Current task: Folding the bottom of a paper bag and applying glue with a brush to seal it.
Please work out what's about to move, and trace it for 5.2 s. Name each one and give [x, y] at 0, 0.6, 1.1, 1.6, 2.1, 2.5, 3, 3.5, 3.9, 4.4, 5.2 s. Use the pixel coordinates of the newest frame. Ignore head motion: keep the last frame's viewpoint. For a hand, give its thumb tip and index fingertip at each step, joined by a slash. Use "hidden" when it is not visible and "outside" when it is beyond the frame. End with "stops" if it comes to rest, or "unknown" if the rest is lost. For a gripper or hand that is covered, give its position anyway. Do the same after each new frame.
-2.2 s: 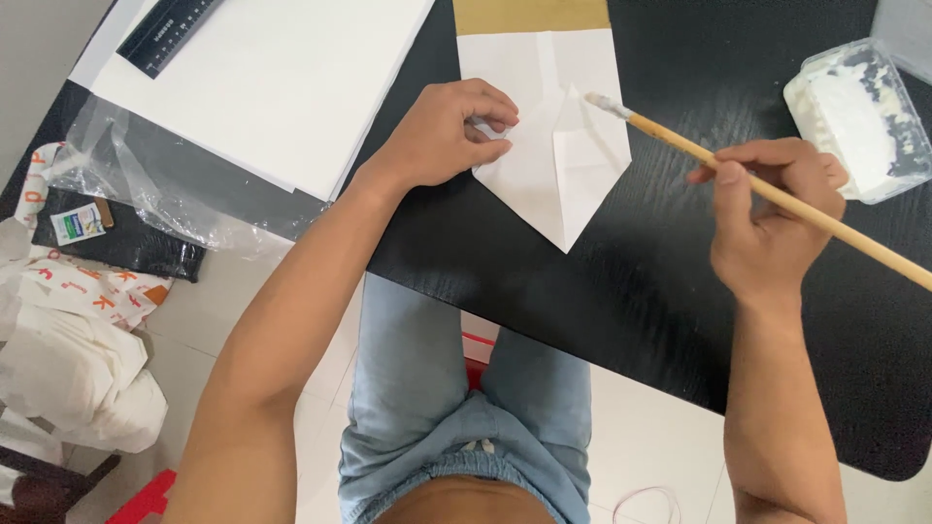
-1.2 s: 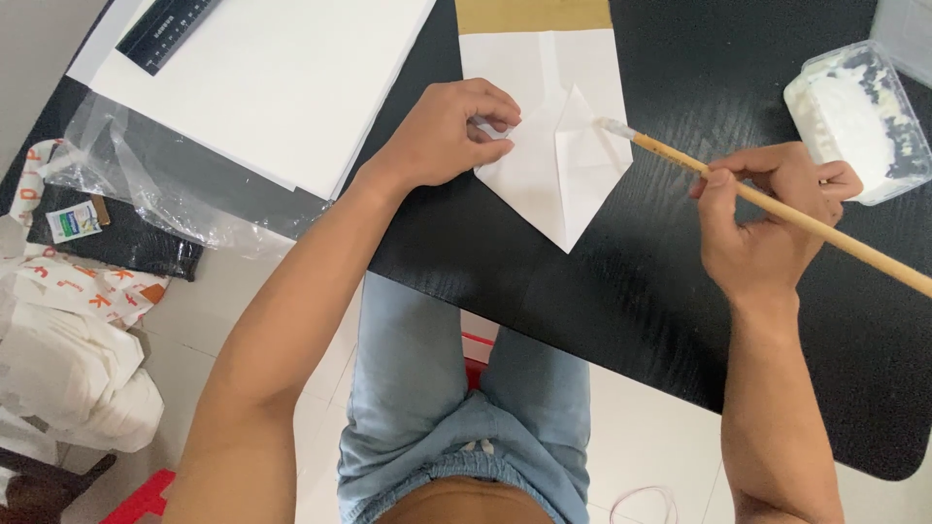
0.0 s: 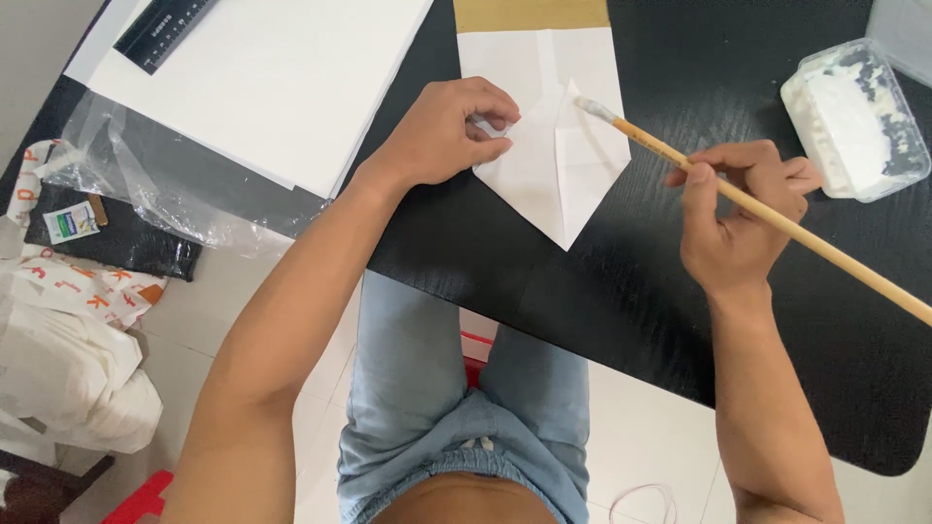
long wooden glue brush: [754, 208] [842, 186] outside [928, 192] [906, 225] [884, 210] stops
left hand: [506, 144]/[517, 124] [506, 142]/[517, 126] [509, 145]/[518, 128] [507, 147]/[517, 129] [507, 146]/[516, 131] [505, 146]/[515, 132] [504, 144]/[515, 130] [503, 139]/[512, 120] [503, 136]/[517, 114] [504, 138]/[523, 129] [498, 133]/[514, 143]
right hand: [704, 159]/[693, 167] [802, 146]/[779, 168] outside [926, 193]/outside [862, 228]/[893, 218] [826, 238]/[882, 228] [771, 248]/[788, 277] [634, 147]/[635, 120] [586, 140]/[582, 113] [588, 140]/[581, 129] [591, 150]/[583, 146]

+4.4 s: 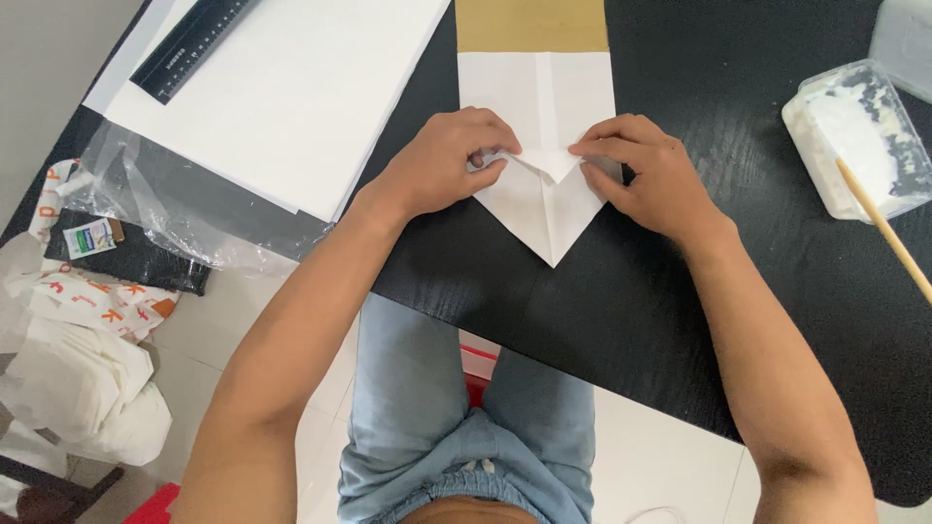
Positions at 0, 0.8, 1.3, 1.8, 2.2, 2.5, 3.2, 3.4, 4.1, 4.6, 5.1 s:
left hand: [501, 163]/[519, 154] [495, 157]/[512, 167] [505, 167]/[532, 174] [510, 175]/[527, 189] [516, 182]/[528, 201] [483, 141]/[500, 155] [509, 149]/[500, 168] [526, 182]/[516, 195] [525, 189]/[519, 200] [524, 193]/[523, 204] [524, 191]/[527, 204]
right hand: [584, 164]/[576, 154] [587, 174]/[580, 169] [600, 191]/[577, 176] [591, 192]/[567, 189] [591, 194]/[556, 206] [584, 196]/[554, 193] [583, 198]/[558, 191] [583, 200]/[558, 195] stops

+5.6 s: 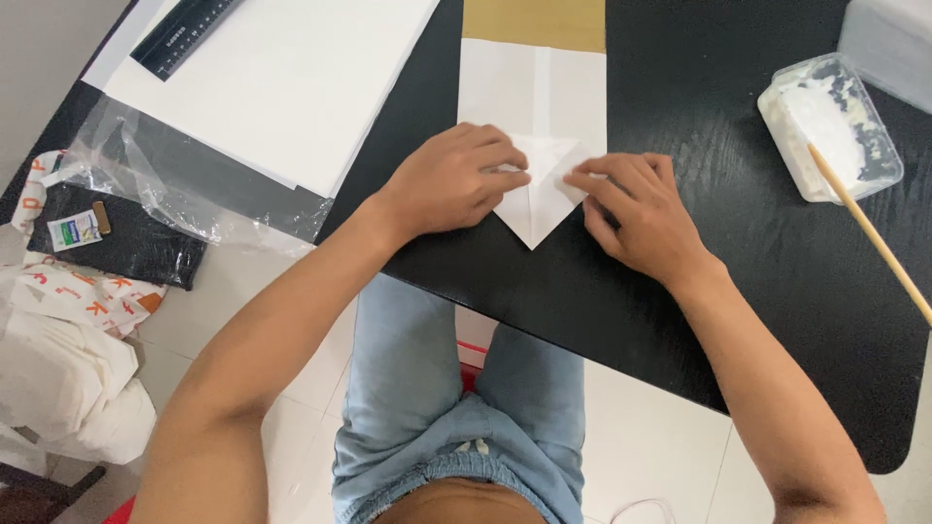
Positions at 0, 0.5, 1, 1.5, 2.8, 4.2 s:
left hand: [509, 180]/[521, 183] [515, 247]/[518, 197] [527, 236]/[536, 205] [520, 220]/[530, 208] [546, 210]/[530, 211] [512, 225]/[500, 217]
right hand: [588, 198]/[566, 182] [558, 230]/[560, 218] [554, 220]/[556, 216] [568, 210]/[569, 207] [572, 210]/[576, 212] [565, 220]/[566, 225]

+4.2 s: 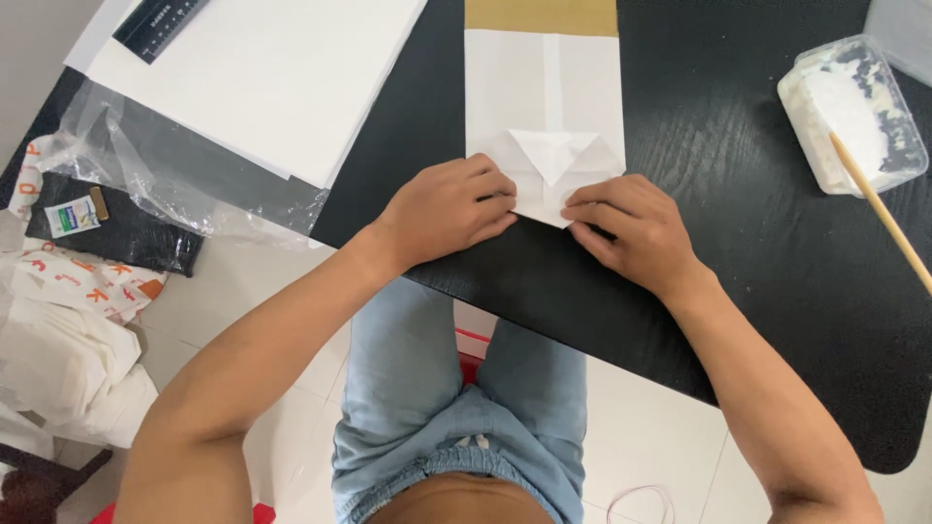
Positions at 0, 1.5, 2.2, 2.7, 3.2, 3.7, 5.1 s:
long wooden glue brush: [877, 204] [877, 204] [877, 204] hidden hidden hidden outside
left hand: [516, 218]/[503, 209] [506, 199]/[497, 194] [518, 189]/[520, 168] [569, 281]/[561, 223] [586, 283]/[556, 191] [569, 246]/[549, 168] [501, 200]/[507, 193]
right hand: [571, 214]/[572, 219] [580, 204]/[589, 206] [574, 188]/[584, 192] [574, 186]/[584, 190] [575, 188]/[581, 188] [580, 190]/[585, 168] outside

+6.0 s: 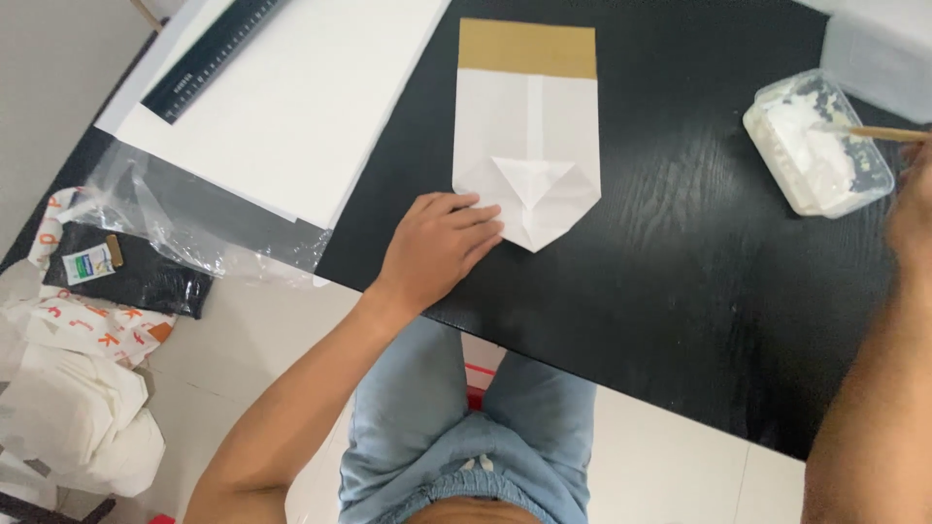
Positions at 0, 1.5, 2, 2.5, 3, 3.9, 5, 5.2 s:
white paper bag with tan band: [527, 128] [531, 99] [531, 92] [530, 84] [530, 66] stops
long wooden glue brush: [910, 137] [769, 194] [763, 195] [767, 136] [757, 130] [764, 135] [741, 175] [747, 174]
left hand: [500, 234]/[499, 229] [526, 199]/[529, 188] [523, 196]/[543, 178] [524, 183]/[531, 176] [528, 174]/[539, 157] stops
right hand: [931, 146]/[906, 157] [740, 184]/[730, 187] [740, 185]/[734, 190] [739, 124]/[724, 117] [710, 119]/[709, 122] [699, 130]/[696, 134] [678, 166]/[678, 168] [683, 163]/[683, 165]

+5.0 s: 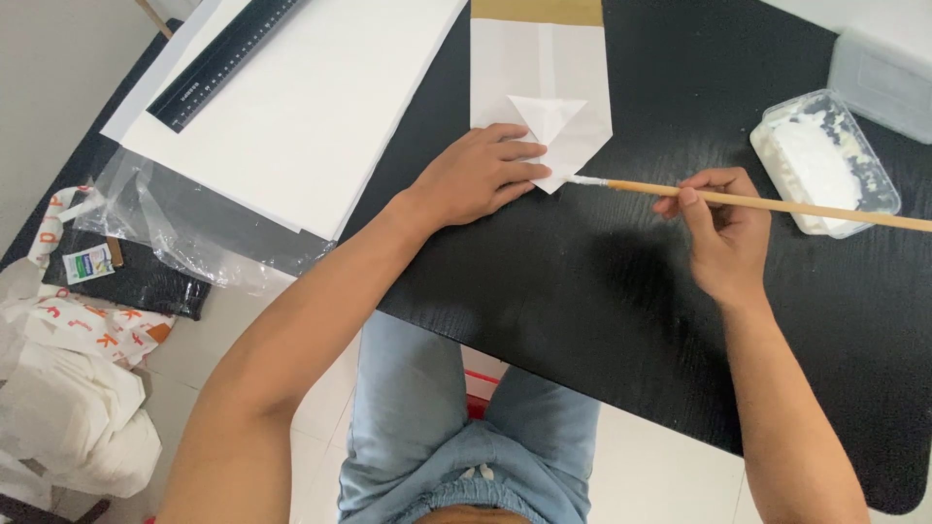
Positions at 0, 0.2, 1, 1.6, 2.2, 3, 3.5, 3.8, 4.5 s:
long wooden glue brush: [751, 202] [758, 202] [754, 215] [752, 216] [761, 212] [747, 154] [710, 146] [700, 158] [724, 163]
left hand: [531, 185]/[546, 173] [532, 184]/[547, 173] [532, 185]/[546, 173] [531, 186]/[547, 172] [531, 185]/[546, 176] [518, 178]/[524, 136] stops
right hand: [685, 187]/[685, 188] [690, 184]/[690, 186] [680, 191]/[681, 191] [677, 198]/[679, 195] [680, 187]/[683, 188] [672, 139]/[674, 150] [615, 137]/[611, 149] [607, 147]/[602, 157] [624, 146]/[622, 155]

